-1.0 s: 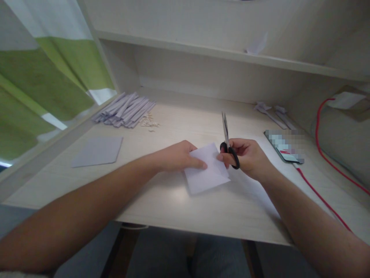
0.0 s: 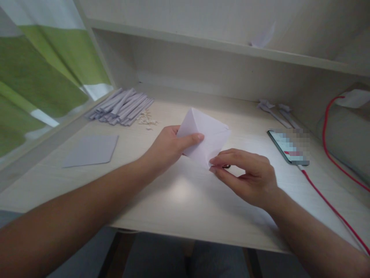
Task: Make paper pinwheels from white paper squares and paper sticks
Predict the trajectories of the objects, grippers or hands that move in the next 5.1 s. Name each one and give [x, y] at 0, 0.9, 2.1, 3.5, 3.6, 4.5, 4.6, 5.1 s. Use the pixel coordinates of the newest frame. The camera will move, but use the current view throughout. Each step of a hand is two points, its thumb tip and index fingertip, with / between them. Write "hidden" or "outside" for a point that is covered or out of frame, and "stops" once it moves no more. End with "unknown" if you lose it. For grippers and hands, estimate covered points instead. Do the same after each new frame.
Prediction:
folded white paper square: [204, 138] [205, 137] [206, 137] [205, 136] [205, 136] [204, 138] [204, 139] [194, 128]
black-handled scissors: hidden [217, 172] [217, 172] [217, 172] [217, 172] [217, 172] [217, 172] [214, 165]
left hand: [210, 137]/[204, 142] [212, 143]/[202, 145] [213, 143]/[204, 144] [211, 141]/[205, 142] [211, 141]/[205, 143] [210, 143]/[205, 141] [210, 143]/[205, 142] [201, 131]/[197, 130]
right hand: [214, 169]/[212, 168] [215, 165]/[218, 163] [216, 164]/[220, 165] [217, 164]/[218, 163] [217, 163]/[218, 163] [215, 164]/[226, 160] [216, 164]/[227, 157] [222, 174]/[224, 172]

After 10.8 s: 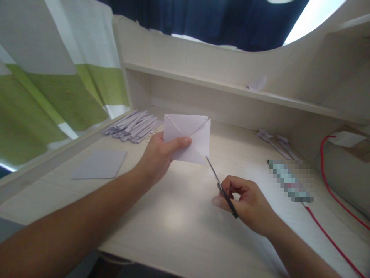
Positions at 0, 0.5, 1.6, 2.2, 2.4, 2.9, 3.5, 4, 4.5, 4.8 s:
folded white paper square: [187, 139] [188, 139] [188, 139] [188, 139] [188, 140] [188, 139] [185, 137] [198, 132] [257, 100] [254, 106]
left hand: [194, 139]/[193, 132] [195, 139]/[193, 133] [195, 139]/[193, 133] [195, 138]/[192, 133] [194, 138]/[192, 134] [194, 138]/[192, 133] [192, 136]/[190, 131] [206, 132]/[199, 130] [265, 99]/[248, 98] [255, 120]/[243, 112]
right hand: [210, 202]/[225, 201] [209, 203]/[225, 202] [209, 202]/[225, 203] [210, 203]/[227, 204] [209, 202]/[226, 203] [209, 201]/[227, 204] [213, 195]/[226, 193] [225, 172]/[227, 175] [270, 112]/[260, 113] [263, 119]/[255, 117]

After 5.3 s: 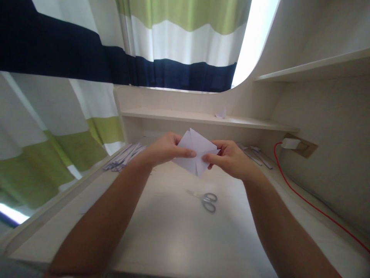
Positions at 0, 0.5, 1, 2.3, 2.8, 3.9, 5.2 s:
folded white paper square: [195, 152] [188, 136] stops
left hand: [197, 157]/[196, 154] [193, 135]/[190, 133] [194, 132]/[192, 130] [198, 137]/[193, 130] stops
right hand: [204, 159]/[201, 159] [207, 155]/[203, 143] [202, 153]/[203, 153] [205, 152]/[208, 150] [206, 151]/[209, 150] [206, 151]/[211, 151] [207, 152]/[210, 148]

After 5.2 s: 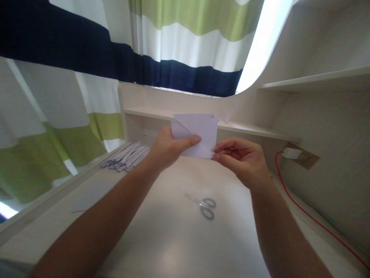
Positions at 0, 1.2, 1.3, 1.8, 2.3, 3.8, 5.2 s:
folded white paper square: [194, 136] [195, 136] [194, 135] [195, 137] [195, 137] [181, 123] [191, 139]
black-handled scissors: [202, 205] [202, 205] [202, 205] [202, 205] [202, 205] [202, 199] [216, 187]
left hand: [205, 139]/[199, 132] [206, 139]/[200, 132] [206, 139]/[200, 132] [206, 140]/[200, 133] [204, 140]/[200, 133] [188, 124]/[184, 120] [199, 143]/[198, 135]
right hand: [212, 157]/[215, 152] [211, 153]/[220, 149] [212, 152]/[221, 148] [211, 152]/[221, 143] [212, 154]/[220, 145] [207, 203]/[211, 205] [205, 196]/[216, 196]

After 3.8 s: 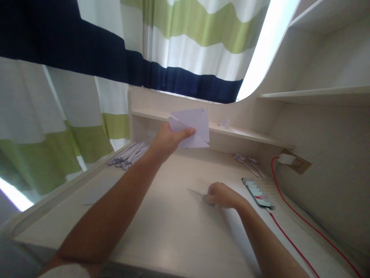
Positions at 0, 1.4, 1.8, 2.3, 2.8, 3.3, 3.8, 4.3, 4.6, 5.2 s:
folded white paper square: [191, 128] [198, 142] stops
black-handled scissors: [205, 197] [220, 184] [219, 184] [219, 184] stops
left hand: [198, 130]/[193, 126] [206, 146]/[204, 139] [206, 147]/[203, 141] [205, 148]/[202, 143] [204, 151]/[203, 142] [203, 148]/[201, 140] stops
right hand: [208, 202]/[212, 203] [208, 193]/[218, 194] [208, 193]/[219, 195] [208, 192]/[218, 195] stops

